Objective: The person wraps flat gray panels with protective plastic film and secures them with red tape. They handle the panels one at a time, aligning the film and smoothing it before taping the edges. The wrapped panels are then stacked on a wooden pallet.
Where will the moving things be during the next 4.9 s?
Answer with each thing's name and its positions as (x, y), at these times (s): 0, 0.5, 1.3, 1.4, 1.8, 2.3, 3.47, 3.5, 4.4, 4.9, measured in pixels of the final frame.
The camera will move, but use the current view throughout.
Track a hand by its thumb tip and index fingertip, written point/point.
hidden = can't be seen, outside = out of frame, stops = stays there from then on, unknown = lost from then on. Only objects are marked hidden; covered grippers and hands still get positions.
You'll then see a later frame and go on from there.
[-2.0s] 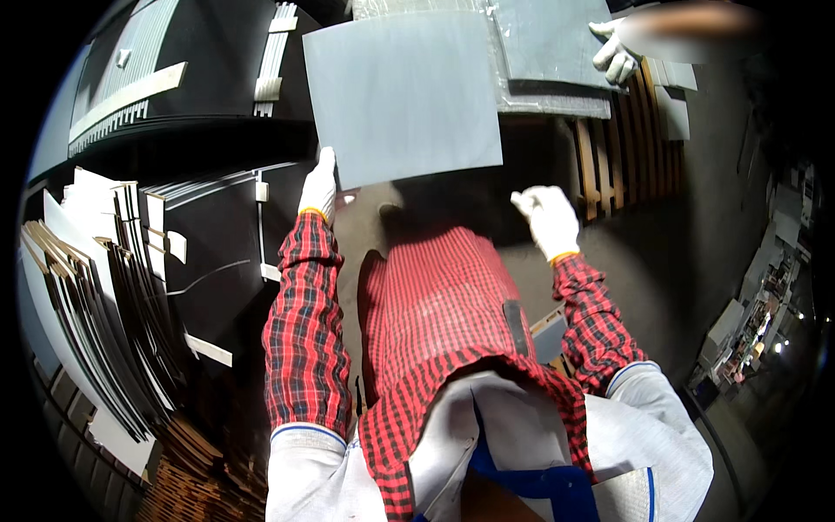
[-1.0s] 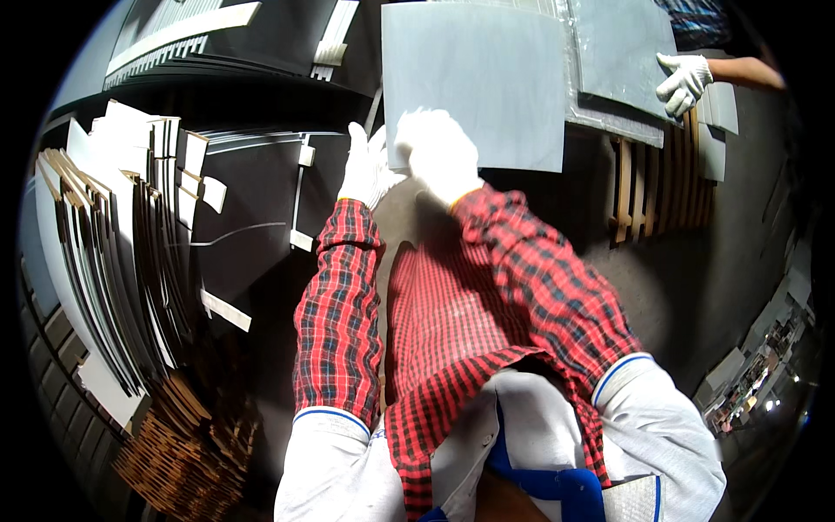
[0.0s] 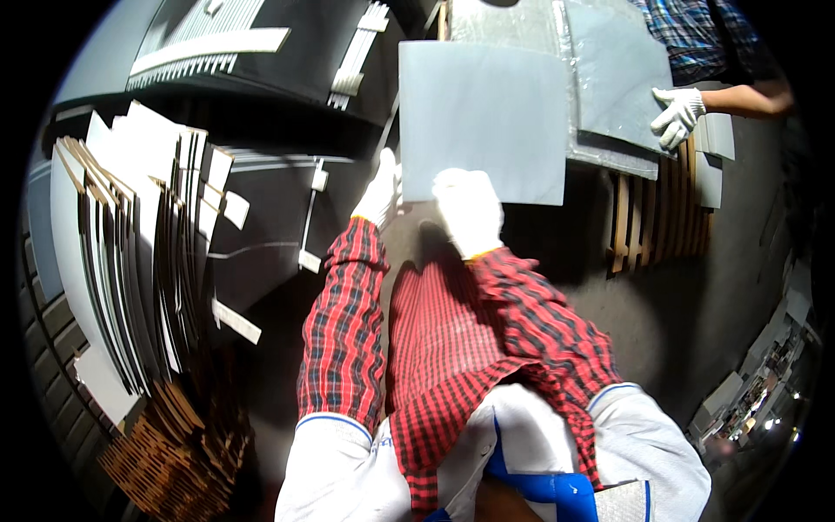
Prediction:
flat gray square panel: (484, 123) (477, 124) (462, 153) (466, 150) (469, 139) (475, 163) (470, 142) stops
loose white glove with yellow cuff: (447, 184) (493, 123) (534, 21) stops
small whitish sanding block: (213, 7) (213, 7) (213, 7) (213, 7) (213, 7) (200, 14) hidden hidden (509, 66) (515, 43)
left hand: (385, 149)/(419, 163) (430, 175)/(414, 160) (388, 197)/(390, 197) (394, 200)/(391, 199) (430, 204)/(401, 183) (439, 207)/(420, 191) (419, 181)/(407, 187) stops
right hand: (444, 190)/(440, 183) (493, 136)/(486, 125) (470, 93)/(471, 60) (469, 109)/(472, 72) (421, 27)/(422, 16) (206, 11)/(221, 5) (513, 82)/(498, 70) (515, 80)/(500, 69) (512, 77)/(500, 71) (516, 60)/(502, 51)

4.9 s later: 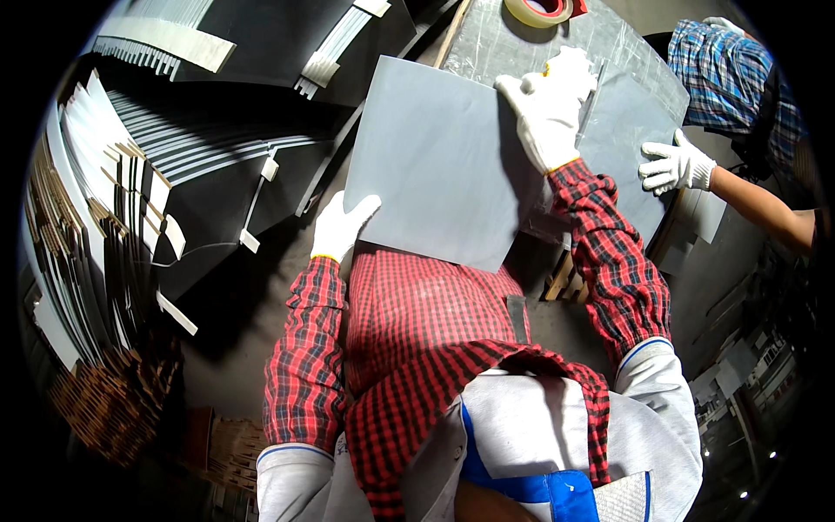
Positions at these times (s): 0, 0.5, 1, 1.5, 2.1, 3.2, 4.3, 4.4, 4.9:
flat gray square panel: (441, 163) (441, 164) (439, 164) (440, 165) (446, 164) (452, 167) (445, 168) (445, 166) (382, 173)
small whitish sanding block: (528, 85) (509, 97) (510, 101) (535, 91) (539, 80) outside outside stops
left hand: (376, 199)/(362, 198) (376, 202)/(363, 201) (376, 201)/(364, 200) (376, 201)/(364, 199) (377, 202)/(362, 199) (390, 203)/(370, 201) (371, 148)/(373, 160) (366, 146)/(370, 157) (211, 260)/(228, 219)
right hand: (522, 100)/(509, 84) (504, 109)/(498, 94) (503, 112)/(487, 97) (518, 112)/(514, 98) (524, 100)/(517, 85) outside (509, 223)/(524, 232) (505, 218)/(518, 227) (532, 209)/(492, 198)

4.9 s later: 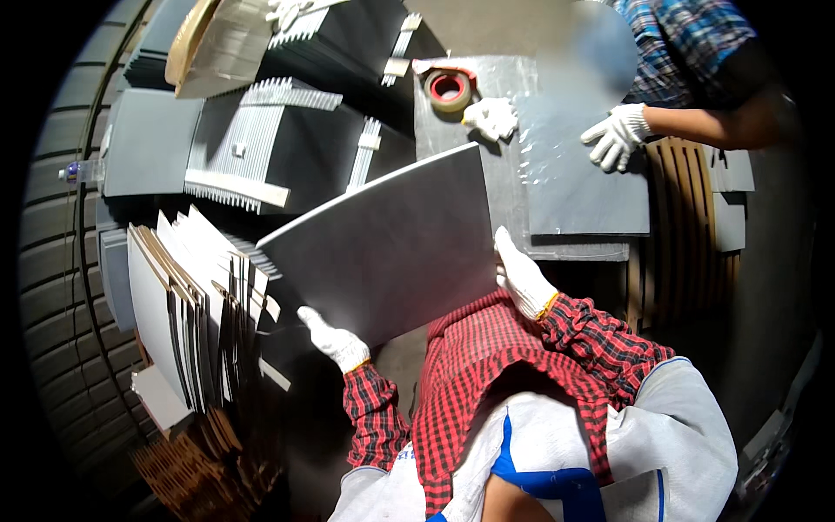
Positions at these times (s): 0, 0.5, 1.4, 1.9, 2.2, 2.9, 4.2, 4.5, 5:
flat gray square panel: (389, 244) (489, 292) (568, 196) (585, 194) (582, 180) (582, 166) stops
left hand: (298, 310)/(310, 293) (337, 276)/(357, 235) (517, 227)/(508, 193) (541, 209)/(527, 193) (534, 191)/(524, 180) (543, 191)/(513, 169) (533, 197)/(504, 187) (526, 207)/(508, 204) (550, 199)/(515, 199)
right hand: (496, 231)/(480, 240) (589, 255)/(566, 242) (632, 210)/(623, 208) (650, 202)/(647, 205) (646, 194)/(642, 199) (640, 178)/(639, 186) (582, 197)/(581, 223) (579, 206)/(588, 226) (639, 185)/(635, 206)

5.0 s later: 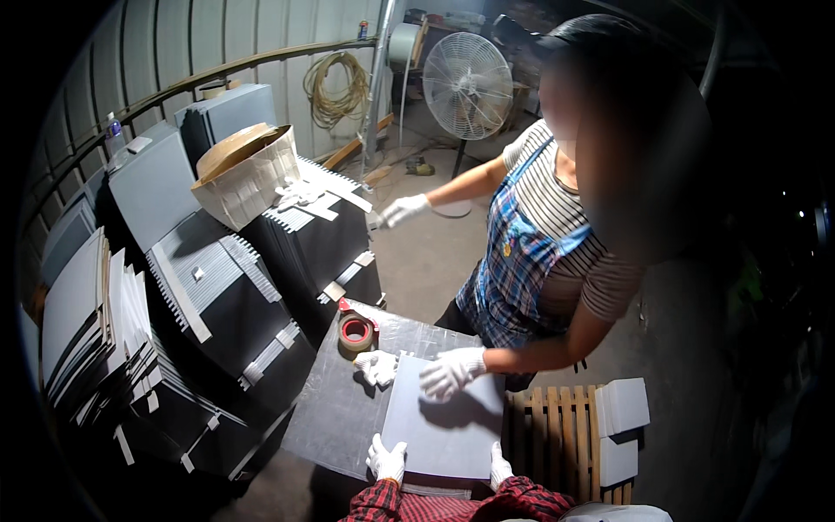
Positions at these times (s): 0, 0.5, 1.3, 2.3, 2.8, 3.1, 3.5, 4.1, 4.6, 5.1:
left hand: (404, 444)/(375, 436) (395, 444)/(376, 436) (387, 436)/(385, 429) (390, 486)/(394, 462) (389, 484)/(392, 462) (388, 478)/(398, 465) (340, 431)/(343, 423) (186, 343)/(186, 333) (190, 327)/(190, 312) (211, 320)/(203, 300)
right hand: (495, 443)/(492, 460) (500, 446)/(485, 458) (506, 442)/(523, 449) (473, 448)/(510, 446) (469, 445)/(504, 446) (469, 451)/(505, 447) (435, 434)/(454, 437) (256, 400)/(262, 398) (221, 405)/(232, 399) (210, 370)/(223, 371)

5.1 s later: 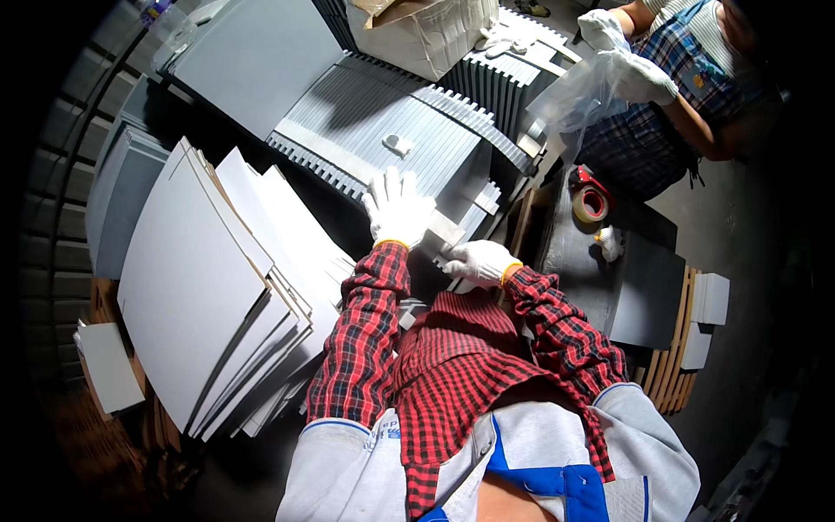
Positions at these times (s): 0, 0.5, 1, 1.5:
left hand: (428, 201)/(407, 175) (428, 203)/(408, 175) (433, 213)/(402, 178) (417, 221)/(399, 178)
right hand: (447, 269)/(454, 263) (469, 226)/(474, 227) (445, 189)/(443, 178) (470, 211)/(450, 177)

